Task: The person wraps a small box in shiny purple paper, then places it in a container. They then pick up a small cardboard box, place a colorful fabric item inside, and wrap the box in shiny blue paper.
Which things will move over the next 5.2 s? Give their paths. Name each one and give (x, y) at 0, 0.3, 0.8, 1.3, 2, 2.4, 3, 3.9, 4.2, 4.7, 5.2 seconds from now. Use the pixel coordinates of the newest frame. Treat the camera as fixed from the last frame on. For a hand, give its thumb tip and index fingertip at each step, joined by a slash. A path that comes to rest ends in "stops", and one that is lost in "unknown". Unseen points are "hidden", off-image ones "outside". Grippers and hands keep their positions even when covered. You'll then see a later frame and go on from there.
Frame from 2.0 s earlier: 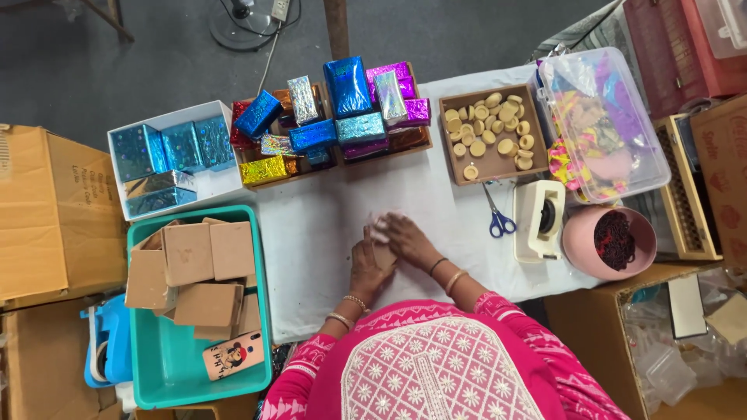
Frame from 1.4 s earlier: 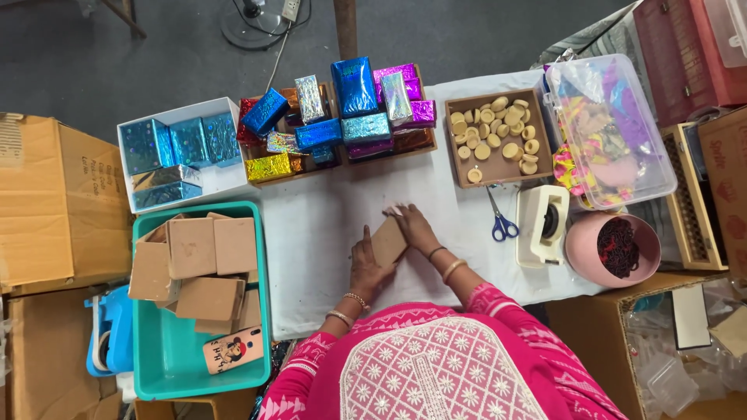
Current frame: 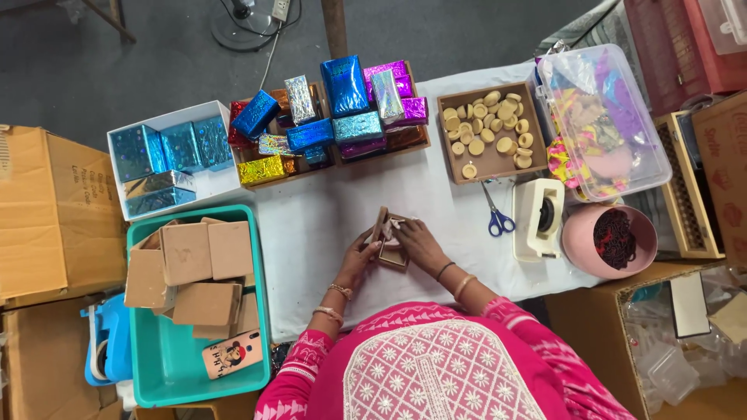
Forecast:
small brown hinged box: (390, 241) (396, 239) (395, 239) (394, 223) (395, 221) (397, 215) stops
pale pink wiping cloth: (393, 228) (391, 254) (402, 231) (463, 200) (470, 200) stops
yellow and pink floral pouch: hidden hidden hidden hidden hidden hidden (551, 150) (517, 168) (514, 183) (488, 220) (464, 213)
left hand: (379, 244)/(377, 229) (382, 244)/(378, 227) (388, 242)/(383, 221) (383, 214)/(381, 202) (376, 230)/(374, 219) (472, 205)/(476, 198) (545, 171)/(553, 171) (510, 172)/(506, 169) (511, 183)/(521, 170) (494, 201)/(490, 201) (436, 189)/(457, 199)
right hand: (401, 242)/(392, 229) (394, 261)/(389, 255) (403, 244)/(400, 243) (473, 218)/(471, 199) (557, 220)/(559, 206) (582, 195)/(601, 174) (610, 186)/(619, 168) (591, 188)/(604, 173) (587, 191)/(599, 175) (584, 190)/(598, 176) (484, 223)/(489, 190)

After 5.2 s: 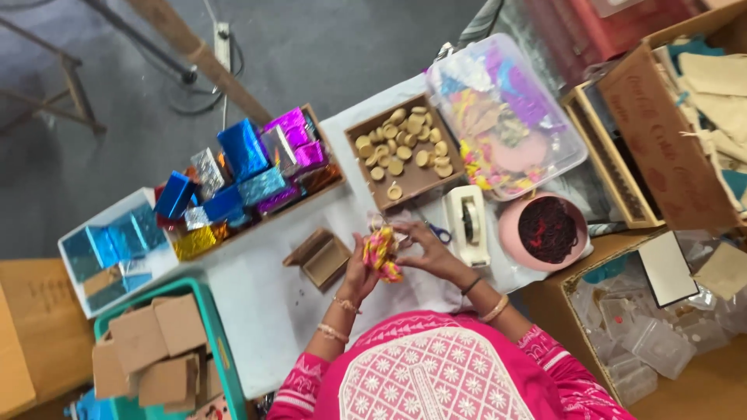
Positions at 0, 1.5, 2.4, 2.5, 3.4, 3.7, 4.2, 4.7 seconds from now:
yellow and pink floral pouch: (381, 253) (351, 295) (360, 303) (361, 304) (365, 317) (364, 311) (355, 307) (351, 297)
left hand: (352, 234)/(376, 239) (353, 286)/(354, 291) (332, 299)/(344, 297) (337, 304)/(346, 297) (347, 312)/(345, 303) (341, 311)/(341, 303) (328, 309)/(330, 305) (325, 305)/(322, 299)
right hand: (398, 261)/(396, 227) (355, 303)/(351, 292) (354, 309)/(345, 294) (355, 314)/(348, 295) (359, 308)/(347, 313) (366, 298)/(353, 310) (347, 324)/(337, 304) (342, 302)/(334, 294)

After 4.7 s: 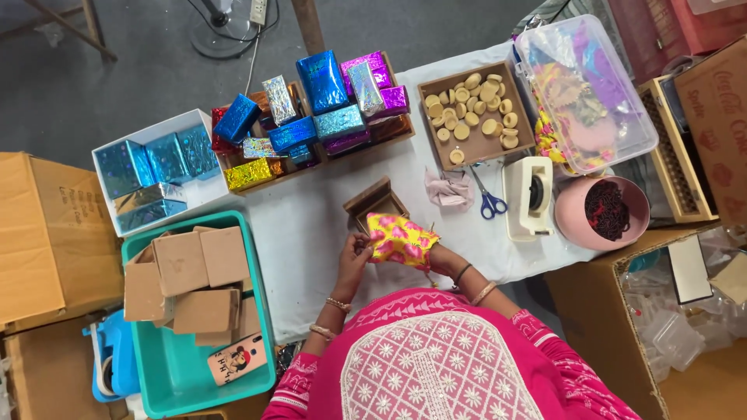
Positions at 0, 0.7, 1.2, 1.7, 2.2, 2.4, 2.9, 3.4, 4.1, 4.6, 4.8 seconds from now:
yellow and pink floral pouch: (402, 240) (400, 265) (398, 252) (401, 255) (403, 252) (402, 253) (400, 250) (400, 259) (400, 256) (398, 250) (397, 250)
left hand: (371, 247)/(369, 240) (371, 249)/(372, 246) (370, 245)/(377, 242) (374, 252)/(375, 242) (382, 260)/(372, 242) (382, 258)/(372, 242) (378, 255)/(371, 241) (377, 260)/(373, 246) (387, 257)/(376, 241) (374, 252)/(367, 245) (380, 255)/(369, 241)
right hand: (397, 243)/(385, 236) (399, 274)/(390, 272) (389, 259)/(376, 246) (384, 271)/(377, 255) (396, 264)/(394, 246) (396, 270)/(394, 251) (398, 248)/(391, 238) (400, 278)/(389, 254) (391, 253)/(378, 247) (397, 243)/(385, 238) (403, 239)/(390, 236)

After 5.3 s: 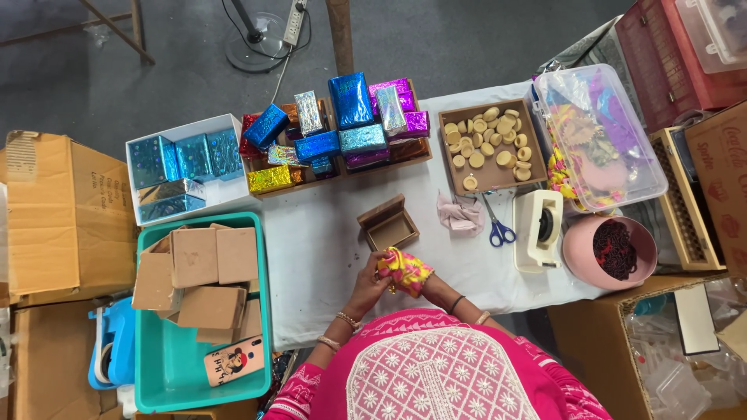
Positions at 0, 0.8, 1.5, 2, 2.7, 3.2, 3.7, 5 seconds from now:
yellow and pink floral pouch: (403, 271) (402, 267) (385, 267) (384, 266) (395, 255) (398, 252) (407, 240) (396, 247)
left hand: (393, 275)/(389, 257) (376, 269)/(375, 268) (367, 274)/(358, 262) (374, 273)/(371, 265) (379, 265)/(372, 254) (375, 271)/(365, 261) (402, 244)/(399, 238) (371, 255)/(371, 241)
right hand: (406, 259)/(394, 255) (416, 258)/(405, 253) (419, 262)/(417, 265) (391, 282)/(394, 259) (415, 250)/(412, 247) (415, 250)/(418, 239) (412, 261)/(394, 250) (422, 237)/(423, 237)

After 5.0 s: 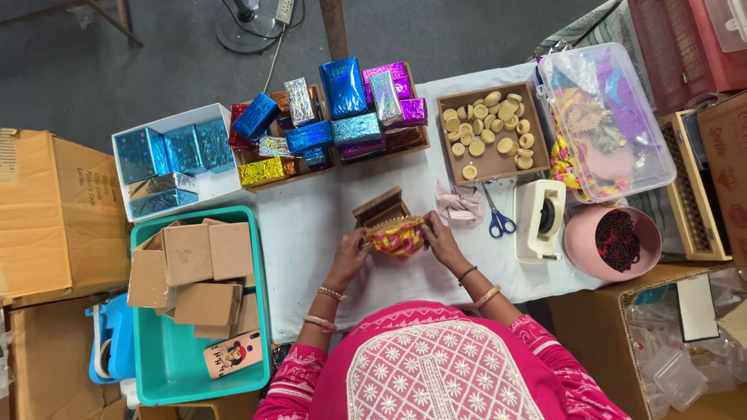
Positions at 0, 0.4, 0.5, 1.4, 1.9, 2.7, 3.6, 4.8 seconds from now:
yellow and pink floral pouch: (396, 238) (397, 242) (397, 242) (404, 278) (405, 283) (403, 275) (400, 269) (387, 235)
left hand: (370, 246)/(370, 232) (360, 243)/(360, 242) (359, 244)/(358, 243) (393, 286)/(391, 280) (403, 278)/(398, 271) (405, 305)/(396, 276) (387, 278)/(386, 269) (385, 239)/(383, 218)
right hand: (421, 227)/(423, 226) (428, 220)/(431, 218) (427, 219)/(427, 217) (421, 292)/(417, 281) (407, 279)/(407, 273) (417, 283)/(419, 278) (414, 269)/(415, 263) (392, 233)/(391, 217)

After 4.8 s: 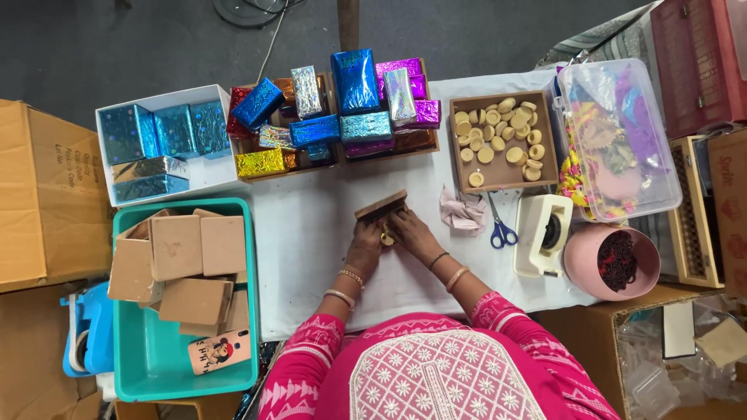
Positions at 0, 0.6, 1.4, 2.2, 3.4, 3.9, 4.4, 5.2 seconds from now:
small brown hinged box: (383, 216) (383, 216) (383, 216) (381, 221) (397, 218) (402, 210) (407, 216) (407, 216)
left hand: (385, 240)/(384, 218) (379, 235)/(388, 221) (377, 237)/(383, 221) (355, 229)/(349, 215) (393, 250)/(392, 209) (388, 236)/(389, 200) (394, 265)/(408, 242) (455, 216)/(462, 211)
right hand: (392, 234)/(392, 217) (404, 228)/(398, 217) (398, 224)/(391, 214) (396, 221)/(387, 213) (415, 221)/(418, 216) (436, 269)/(434, 253) (441, 280)/(438, 261) (558, 217)/(582, 195)

